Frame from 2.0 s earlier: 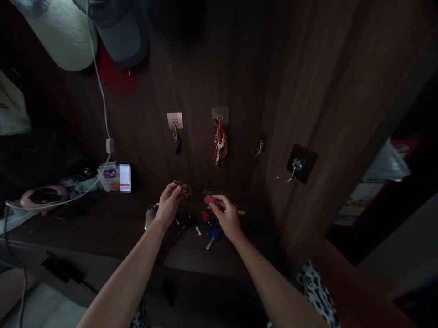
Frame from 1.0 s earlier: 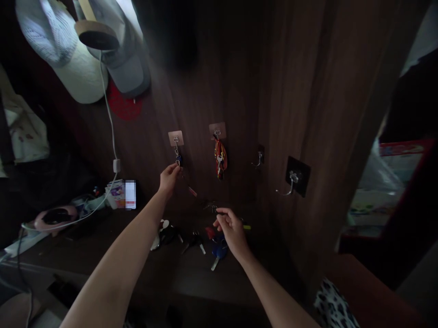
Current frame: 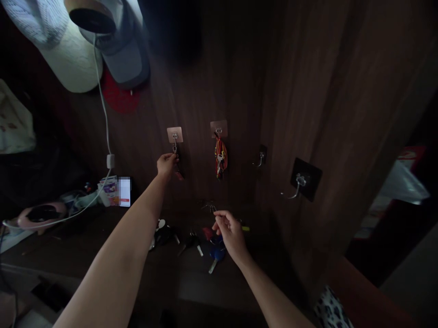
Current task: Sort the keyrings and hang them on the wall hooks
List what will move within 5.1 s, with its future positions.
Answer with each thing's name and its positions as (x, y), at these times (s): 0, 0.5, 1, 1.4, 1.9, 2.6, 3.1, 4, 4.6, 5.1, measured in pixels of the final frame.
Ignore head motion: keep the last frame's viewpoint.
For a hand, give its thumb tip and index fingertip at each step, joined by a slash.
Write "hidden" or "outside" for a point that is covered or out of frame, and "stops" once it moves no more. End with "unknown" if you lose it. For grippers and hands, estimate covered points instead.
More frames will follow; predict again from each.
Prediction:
keyring with red tag: (207, 234) (207, 234) (207, 234) (207, 234) (207, 234) (207, 234) (206, 233) (211, 228) (217, 222) (211, 228)
left hand: (176, 155)/(174, 156) (176, 171)/(176, 172) (186, 201)/(184, 199) (182, 212)/(182, 209) (186, 226)/(189, 225) (193, 232)/(194, 229) (191, 234)/(196, 228) (204, 236)/(205, 234) (203, 234)/(202, 234) (204, 235)/(206, 230)
right hand: (217, 216)/(214, 216) (217, 216)/(214, 216) (216, 216)/(214, 217) (217, 217)/(214, 216) (218, 218)/(215, 218) (204, 243)/(205, 232) (212, 231)/(212, 236) (211, 222)/(210, 222) (219, 216)/(217, 217) (214, 220)/(211, 216)

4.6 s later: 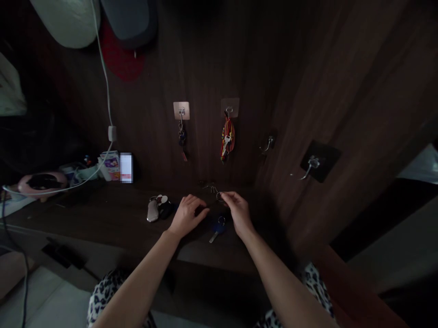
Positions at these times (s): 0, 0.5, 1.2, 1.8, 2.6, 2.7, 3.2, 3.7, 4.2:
keyring with red tag: (220, 200) (214, 205) (208, 202) (204, 199) (209, 197) (210, 196) (206, 193) (179, 182) (178, 162)
left hand: (207, 209)/(205, 209) (209, 209)/(210, 206) (203, 201)/(204, 202) (196, 194)/(197, 197) (186, 189)/(187, 192) (185, 189)/(187, 192) (182, 188)/(184, 191) (179, 175)/(180, 178) (178, 145)/(177, 147)
right hand: (223, 194)/(221, 195) (219, 197)/(216, 193) (212, 201)/(209, 200) (209, 203)/(208, 204) (213, 201)/(214, 195) (214, 200)/(215, 195) (218, 196)/(218, 193) stops

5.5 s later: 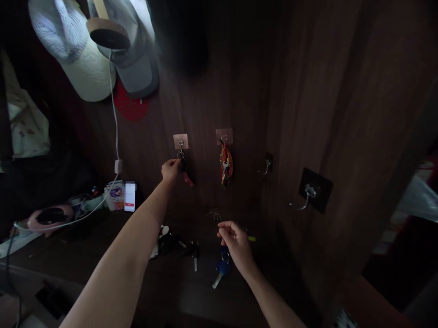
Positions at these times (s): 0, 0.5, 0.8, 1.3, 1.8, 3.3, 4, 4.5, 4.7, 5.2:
black-headed keys on ring: (193, 251) (193, 251) (193, 251) (193, 251) (193, 251) (202, 257) (203, 251) (210, 244) (213, 245) (216, 241)
left hand: (179, 160)/(180, 162) (185, 194)/(187, 195) (192, 215)/(194, 216) (183, 230)/(186, 229) (176, 230)/(179, 229) (197, 257)/(204, 251) (197, 259)/(202, 246) (199, 257)/(201, 244) (200, 254)/(202, 239) (215, 240)/(216, 233)
right hand: (220, 227)/(219, 227) (220, 229)/(219, 227) (221, 229)/(219, 229) (221, 230)/(220, 230) (221, 232)/(220, 232) (217, 238)/(213, 238) (212, 243)/(208, 240) (216, 233)/(215, 234) (217, 230)/(217, 232) (220, 229)/(218, 232)

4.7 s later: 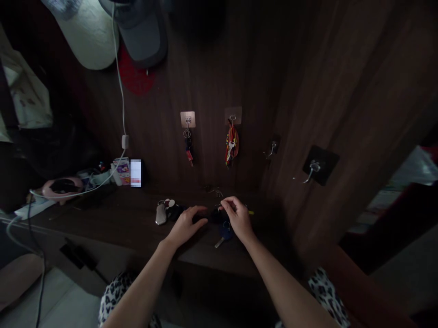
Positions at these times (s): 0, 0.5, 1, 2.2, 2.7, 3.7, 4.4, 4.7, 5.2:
black-headed keys on ring: (218, 214) (221, 211) (216, 216) (209, 220) (208, 217) (206, 229) stops
keyring with yellow tag: (251, 212) (251, 212) (251, 212) (251, 212) (251, 212) hidden (238, 207) (236, 207) (239, 206)
left hand: (206, 220)/(207, 209) (220, 210)/(220, 204) (217, 212)/(218, 214) (211, 212)/(213, 214) (209, 211)/(211, 211) (208, 211)/(209, 213) (213, 211)/(213, 208) (232, 205)/(233, 201) (238, 200)/(236, 198)
right hand: (223, 201)/(222, 204) (225, 200)/(223, 203) (223, 203)/(223, 208) (248, 196)/(246, 198) (255, 199)/(255, 197) (245, 211)/(242, 209) (237, 200)/(237, 199) (234, 202)/(233, 202) (241, 197)/(239, 197)

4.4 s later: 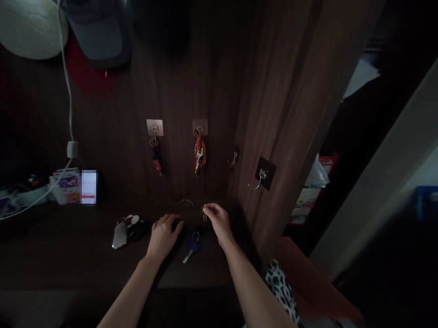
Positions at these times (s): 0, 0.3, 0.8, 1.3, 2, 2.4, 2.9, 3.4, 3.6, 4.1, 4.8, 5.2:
keyring with yellow tag: (205, 216) (202, 216) (206, 214) (202, 210) (197, 209) (217, 197) (223, 167) (227, 170) stops
left hand: (181, 222)/(181, 219) (199, 215)/(200, 210) (204, 208)/(203, 207) (200, 207)/(200, 207) (188, 205)/(190, 203) (180, 212)/(182, 210) (181, 213)/(183, 214) (181, 212)/(183, 215) (181, 213)/(183, 215) (181, 213)/(183, 215) (175, 212)/(178, 214) (175, 212)/(178, 214)
right hand: (204, 208)/(204, 207) (201, 211)/(200, 211) (207, 205)/(206, 205) (204, 207)/(204, 209) (201, 207)/(199, 207) (216, 192)/(216, 192) (225, 162)/(223, 162) (228, 170)/(227, 171) (227, 177)/(228, 175) (218, 195)/(221, 192) (211, 206)/(208, 206) (210, 212)/(205, 209)

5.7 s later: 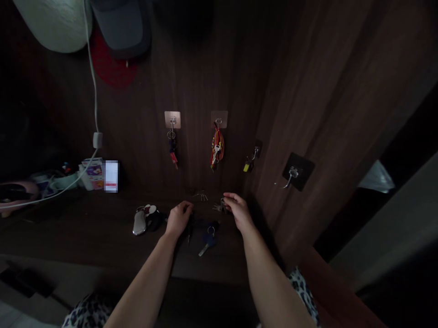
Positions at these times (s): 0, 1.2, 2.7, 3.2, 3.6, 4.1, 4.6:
small silver keys on ring: (222, 203) (205, 202) (203, 203) (220, 196) (238, 176) (245, 160) (247, 165)
left hand: (191, 206)/(194, 208) (205, 211)/(204, 203) (200, 205)/(204, 196) (200, 205)/(201, 200) (200, 206)/(202, 204) (202, 207)/(204, 208) (202, 207)/(203, 208)
right hand: (224, 198)/(224, 195) (211, 198)/(213, 195) (204, 200)/(202, 196) (220, 191)/(221, 189) (237, 167)/(239, 168) (244, 153)/(243, 157) (244, 165)/(246, 166)

